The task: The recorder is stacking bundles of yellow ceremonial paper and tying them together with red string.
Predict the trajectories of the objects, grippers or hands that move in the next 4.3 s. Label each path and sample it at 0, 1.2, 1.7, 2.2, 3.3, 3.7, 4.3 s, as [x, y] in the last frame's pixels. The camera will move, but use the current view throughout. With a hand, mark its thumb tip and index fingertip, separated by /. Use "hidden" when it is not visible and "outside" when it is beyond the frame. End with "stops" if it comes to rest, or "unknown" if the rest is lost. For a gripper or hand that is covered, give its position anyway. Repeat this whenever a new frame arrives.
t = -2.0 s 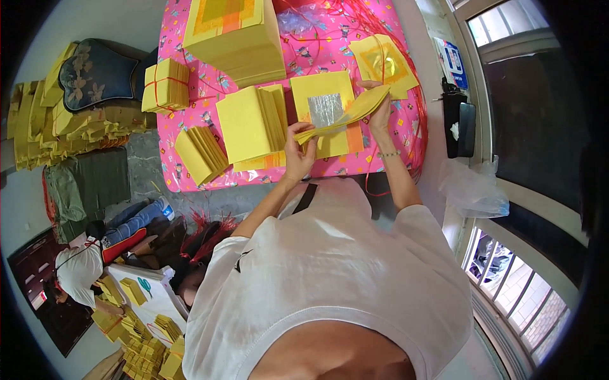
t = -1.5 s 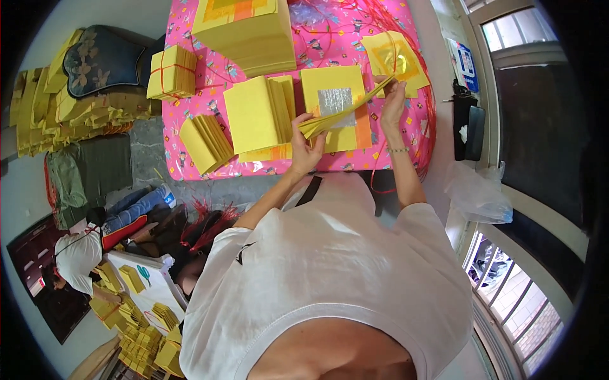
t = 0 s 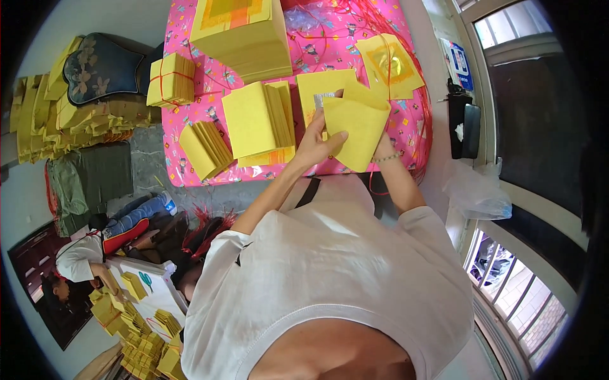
sheaf of yellow ceremonial paper: [356, 126] [342, 117] [341, 116] [345, 118] [296, 122] [253, 114] [239, 114]
left hand: [345, 131]/[343, 107] [330, 107]/[333, 102] [332, 109]/[331, 96] [330, 116]/[327, 97] [284, 111]/[283, 96] [239, 106]/[242, 97] [228, 111]/[229, 103]
right hand: [361, 94]/[349, 99] [355, 115]/[351, 103] [352, 118]/[355, 95] [351, 121]/[354, 98] [322, 83]/[320, 91] [268, 97]/[270, 104] [262, 124]/[270, 127]

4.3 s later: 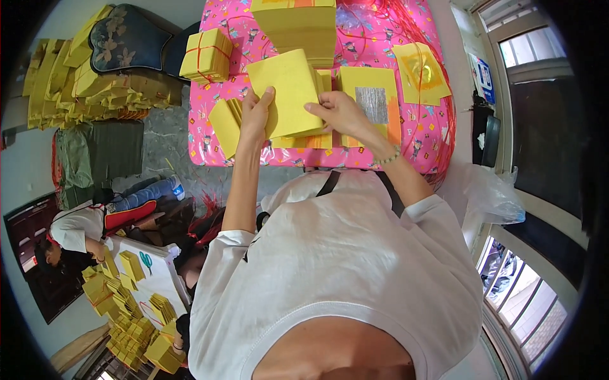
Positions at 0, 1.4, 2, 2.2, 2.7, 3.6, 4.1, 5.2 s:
sheaf of yellow ceremonial paper: [285, 92] [301, 101] stops
stack of folded yellow papers: [226, 125] [226, 125] [226, 125] [226, 125] [226, 125] [240, 128] [232, 134] [237, 141]
left hand: [273, 88]/[274, 81] [288, 99]/[282, 94] [294, 101]/[278, 82] [297, 101]/[289, 81] [295, 96]/[280, 77] [235, 128]/[234, 131] [229, 141]/[235, 133] [215, 135]/[226, 117]
right hand: [308, 105]/[313, 111] [304, 108]/[307, 75] [311, 113]/[312, 82] [313, 113]/[314, 81] [309, 105]/[312, 72] [241, 137]/[267, 123] [236, 146]/[249, 125] [261, 127]/[263, 123]

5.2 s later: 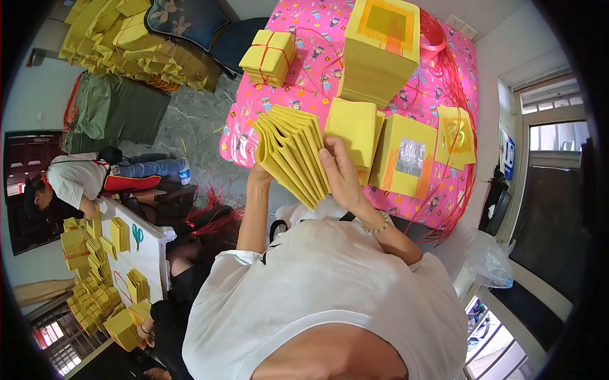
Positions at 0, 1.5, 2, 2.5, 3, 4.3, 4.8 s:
stack of folded yellow papers: [291, 154] [307, 146] [329, 134] [334, 129] [330, 121] [336, 128] [329, 128]
left hand: [264, 140]/[279, 126] [299, 145]/[298, 126] [334, 132]/[338, 107] [340, 121]/[352, 94] [309, 113]/[310, 111] [322, 118]/[321, 114] [310, 120]/[317, 119]
right hand: [323, 150]/[322, 146] [329, 161]/[341, 136] [403, 122]/[394, 112] [361, 136]/[369, 115] [347, 145]/[366, 141] [371, 148]/[370, 151] [366, 148]/[369, 148]

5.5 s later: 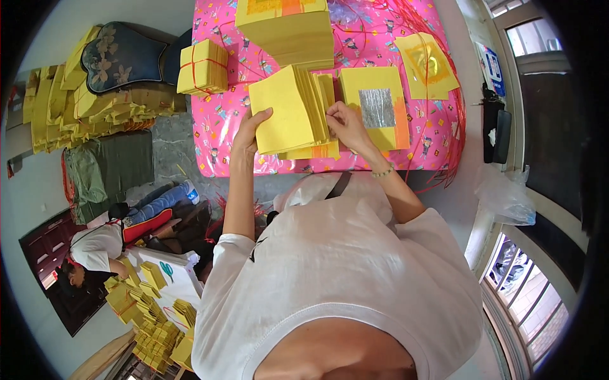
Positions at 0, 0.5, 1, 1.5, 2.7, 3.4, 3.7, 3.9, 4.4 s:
stack of folded yellow papers: [287, 110] [289, 112] [285, 116] [349, 103] [382, 99] [383, 98] stops
left hand: [268, 109]/[270, 101] [271, 110]/[277, 108] [265, 117]/[275, 113] [335, 98]/[342, 98] [379, 88]/[350, 63] [367, 76]/[357, 52] [370, 74]/[354, 48] [361, 70]/[338, 44] [316, 150]/[311, 134]
right hand: [325, 118]/[328, 116] [313, 102]/[331, 99] [304, 108]/[321, 99] [381, 97]/[378, 91] [418, 85]/[402, 74] [396, 139]/[415, 97] [397, 141]/[417, 99] [406, 142]/[440, 112] [336, 164]/[333, 151]

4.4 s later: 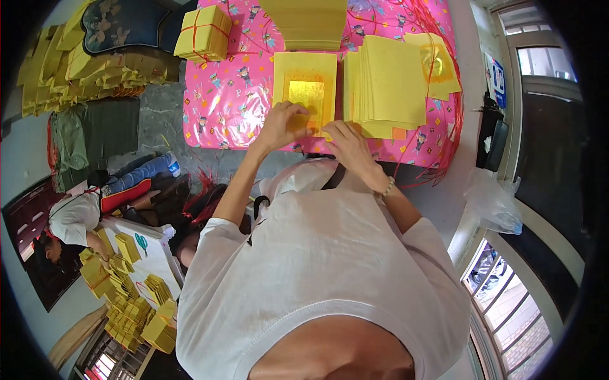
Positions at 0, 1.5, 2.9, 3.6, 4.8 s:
sheaf of yellow gold-foil paper: [304, 93] [303, 94] [300, 79] [304, 101] [301, 92]
left hand: [309, 129]/[306, 112] [301, 126]/[298, 125] [277, 104]/[277, 94] [292, 108]/[289, 86] [291, 79]/[299, 72]
right hand: [328, 145]/[327, 132] [324, 136]/[327, 124] [308, 116]/[338, 90] [296, 124]/[306, 94] [312, 81]/[307, 76]

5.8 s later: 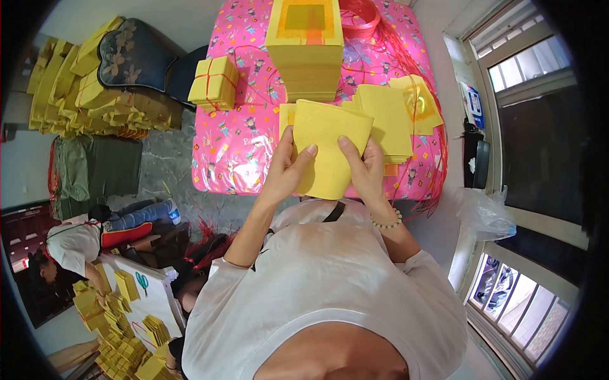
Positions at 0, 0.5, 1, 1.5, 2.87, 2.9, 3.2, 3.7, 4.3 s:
stack of folded yellow papers: [387, 121] [387, 121] [387, 121] [387, 121] [387, 121] [387, 121] [387, 121] [387, 121] [376, 134]
sheaf of yellow gold-foil paper: [328, 148] [359, 116] [373, 102] [374, 91] [393, 115] [391, 115] [384, 119] [378, 124] [374, 125]
left hand: [316, 145]/[313, 125] [354, 104]/[352, 83] [367, 89]/[362, 72] [365, 79]/[358, 64] [351, 87]/[358, 91] [350, 89]/[355, 93] [366, 116]/[351, 102] [363, 128]/[349, 109] [366, 122]/[348, 97]
right hand: [343, 138]/[339, 128] [386, 94]/[378, 90] [397, 102]/[386, 108] [396, 119]/[392, 127] [414, 88]/[408, 79] [411, 91]/[406, 82] [393, 97]/[397, 89] [388, 108]/[404, 89] [393, 124]/[398, 108]

